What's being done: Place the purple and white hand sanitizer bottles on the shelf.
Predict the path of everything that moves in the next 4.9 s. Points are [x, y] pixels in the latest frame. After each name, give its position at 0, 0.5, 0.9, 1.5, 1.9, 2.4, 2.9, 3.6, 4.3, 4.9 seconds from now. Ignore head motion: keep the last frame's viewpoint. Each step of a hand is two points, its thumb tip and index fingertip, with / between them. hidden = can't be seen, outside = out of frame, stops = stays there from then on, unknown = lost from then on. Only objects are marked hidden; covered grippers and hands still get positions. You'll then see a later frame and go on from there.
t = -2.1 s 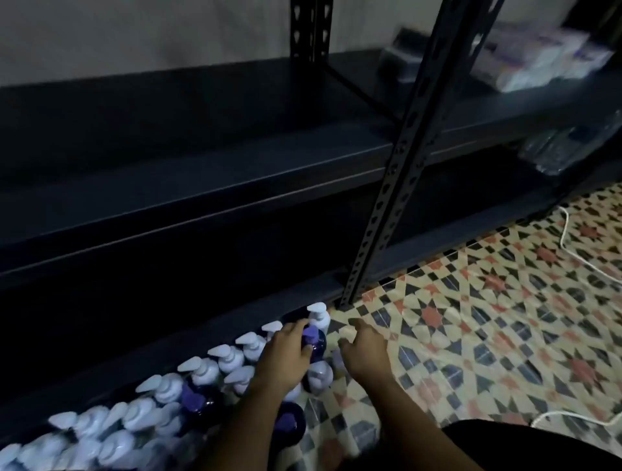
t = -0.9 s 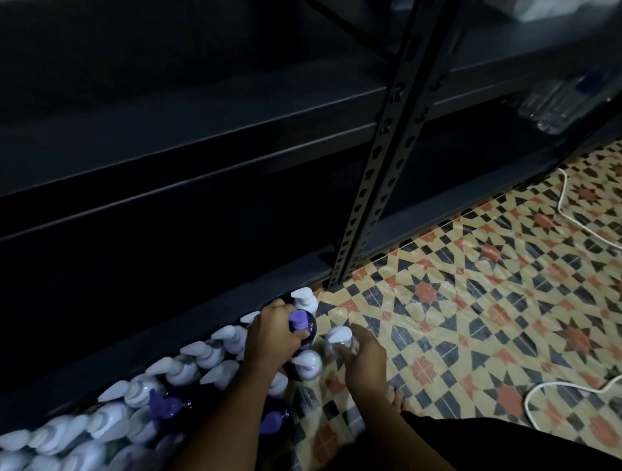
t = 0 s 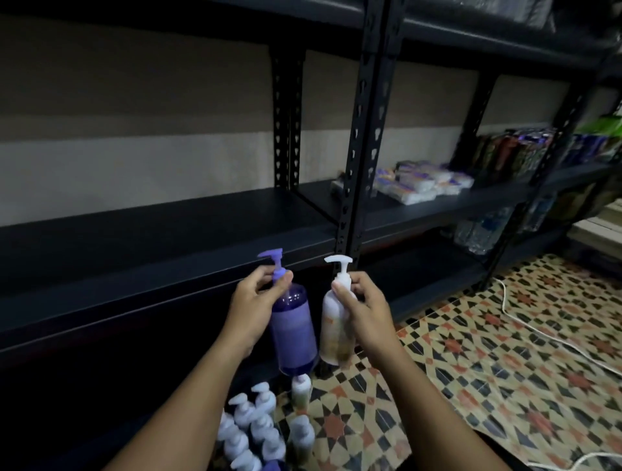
purple pump bottle: [293, 325] [267, 353] [268, 353] [276, 329] [279, 323] [276, 318] [272, 312] [267, 301] [261, 279] [240, 244]
white pump bottle with yellow label: [337, 322] [325, 342] [326, 341] [331, 328] [332, 322] [326, 311] [327, 310] [319, 296] [314, 290] [306, 239]
left hand: [288, 275]/[288, 275] [306, 303]/[274, 308] [294, 336]/[274, 312] [292, 300]/[270, 270] [280, 283]/[280, 271] [299, 308]/[278, 272] [293, 299]/[273, 269] [288, 291]/[269, 261] [287, 290]/[250, 242] [266, 254]/[237, 220]
right hand: [335, 281]/[335, 286] [311, 289]/[319, 312] [289, 325]/[318, 313] [311, 304]/[316, 300] [301, 315]/[326, 293] [310, 306]/[321, 279] [305, 329]/[334, 287] [301, 306]/[323, 270] [292, 308]/[327, 256] [289, 249]/[324, 207]

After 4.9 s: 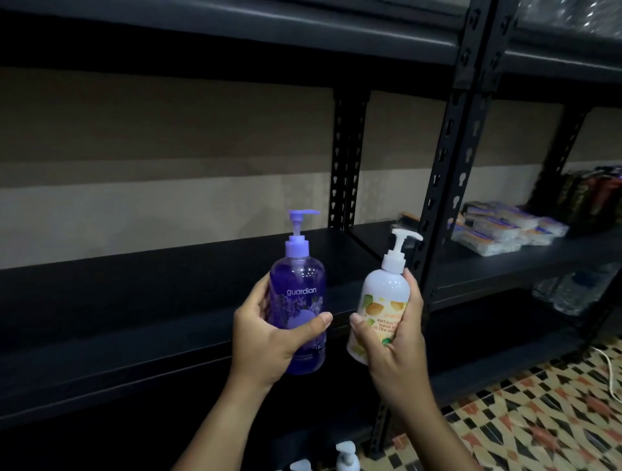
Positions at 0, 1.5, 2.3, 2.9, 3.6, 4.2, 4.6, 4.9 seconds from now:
purple pump bottle: [298, 309] [323, 216] [319, 207] stops
white pump bottle with yellow label: [380, 311] [369, 269] [365, 257] [365, 258] [363, 257] [363, 260] [349, 257] [320, 264]
left hand: [327, 323]/[294, 277] [332, 243]/[313, 206] [327, 230]/[309, 216] [326, 233]/[311, 212] [322, 234]/[307, 213] [319, 236]/[305, 214] [306, 249]/[298, 237] [294, 290]/[294, 267]
right hand: [355, 319]/[400, 268] [341, 278]/[381, 231] [341, 259]/[379, 221] [341, 261]/[377, 222] [341, 262]/[376, 223] [342, 263]/[378, 227] [329, 262]/[364, 230] [300, 274]/[322, 243]

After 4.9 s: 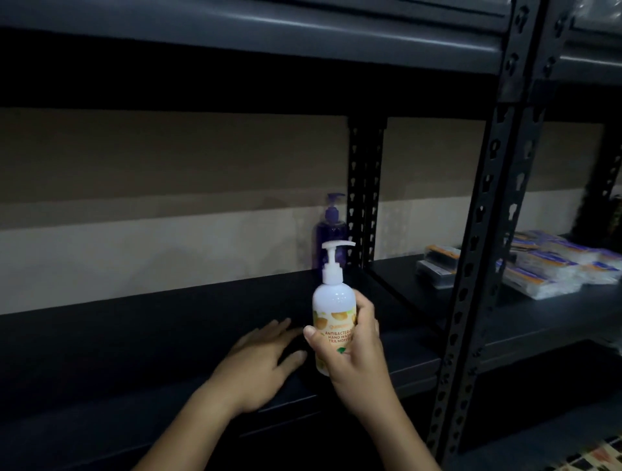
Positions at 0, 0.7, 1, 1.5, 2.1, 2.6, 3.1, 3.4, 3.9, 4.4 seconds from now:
white pump bottle with yellow label: [334, 320] [316, 324] [289, 288] [277, 262] [273, 256] [273, 255] [273, 255] [271, 256] [262, 258] [261, 258]
left hand: [304, 348]/[305, 317] [279, 377]/[284, 353] [270, 368]/[267, 332] [270, 363]/[265, 323] [260, 362]/[253, 321] [250, 347]/[243, 315] stops
right hand: [309, 336]/[336, 292] [287, 366]/[312, 325] [266, 325]/[289, 301] [257, 291]/[283, 272] [255, 286]/[278, 269] [255, 282]/[281, 268] [262, 283]/[280, 270] [261, 287]/[277, 270] [249, 284]/[271, 266] [250, 282]/[269, 267]

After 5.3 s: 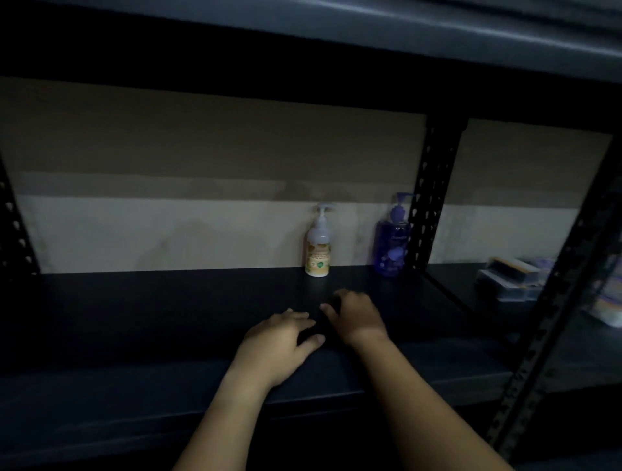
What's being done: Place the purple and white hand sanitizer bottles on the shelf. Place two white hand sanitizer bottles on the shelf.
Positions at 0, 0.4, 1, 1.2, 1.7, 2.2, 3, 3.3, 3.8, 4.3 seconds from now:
left hand: [324, 333]/[317, 312] [352, 405]/[353, 403] outside outside outside outside [388, 441]/[381, 447] [340, 423]/[340, 449] outside/[327, 457] outside/[309, 424]
right hand: [325, 304]/[335, 298] [372, 414]/[376, 396] outside outside outside outside [434, 452]/[424, 443] [393, 433]/[375, 442] outside/[388, 444] outside/[413, 451]

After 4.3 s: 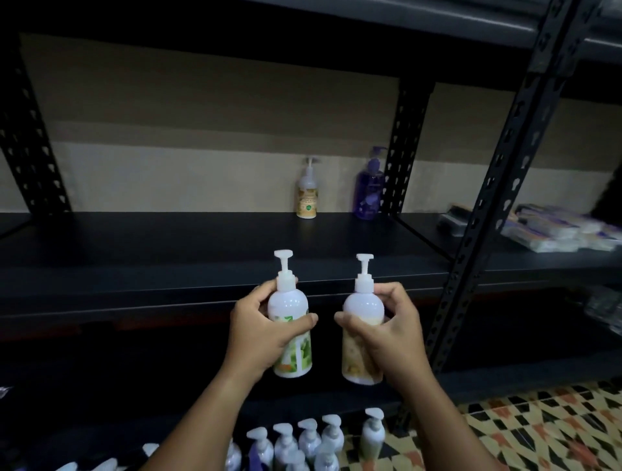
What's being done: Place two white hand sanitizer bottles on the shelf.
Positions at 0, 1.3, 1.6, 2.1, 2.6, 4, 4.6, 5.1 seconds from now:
white pump bottle with yellow label: [363, 332] [351, 334] [348, 334] [347, 328] [334, 307] [284, 214] [283, 194] [283, 191]
white pump bottle with green label: [290, 327] [293, 324] [299, 324] [300, 318] [289, 292] [240, 219] [235, 215] [233, 215]
left hand: [314, 321]/[297, 284] [317, 308]/[303, 278] [325, 310]/[304, 282] [315, 291]/[305, 265] [312, 293]/[288, 235] [253, 217]/[225, 191] [249, 215]/[222, 190] [246, 214]/[218, 191]
right hand: [337, 318]/[365, 296] [320, 333]/[345, 293] [321, 339]/[349, 297] [325, 326]/[344, 287] [317, 308]/[337, 273] [269, 227]/[295, 209] [271, 209]/[298, 196] [272, 208]/[295, 202]

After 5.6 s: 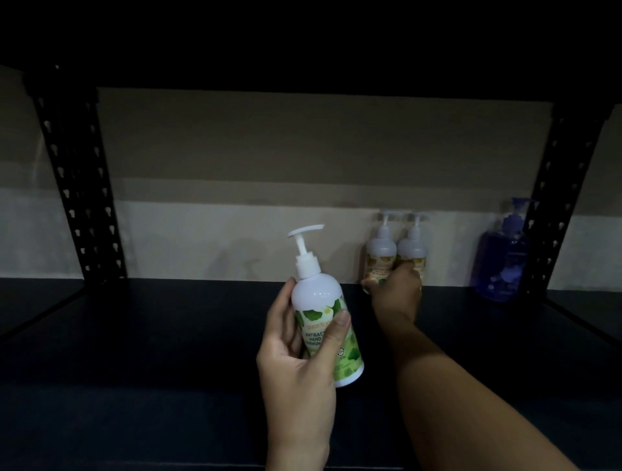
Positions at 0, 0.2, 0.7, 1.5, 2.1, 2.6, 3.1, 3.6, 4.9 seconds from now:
white pump bottle with green label: [327, 321] [326, 322] [334, 325] [349, 362] [334, 303] [327, 272] [325, 261] [329, 262] [343, 269]
left hand: [351, 326]/[305, 280] [351, 326]/[304, 280] [358, 325]/[311, 279] [362, 374]/[325, 308] [350, 322]/[325, 278] [341, 292]/[316, 259] [331, 280]/[310, 251] [337, 279]/[316, 251] [398, 418]/[410, 381]
right hand: [364, 283]/[396, 272] [363, 283]/[396, 271] [374, 300]/[393, 278] [365, 344]/[361, 327] [356, 341]/[355, 315] [351, 338]/[352, 313] [351, 337]/[352, 312] [351, 337]/[353, 312] [419, 432]/[406, 402]

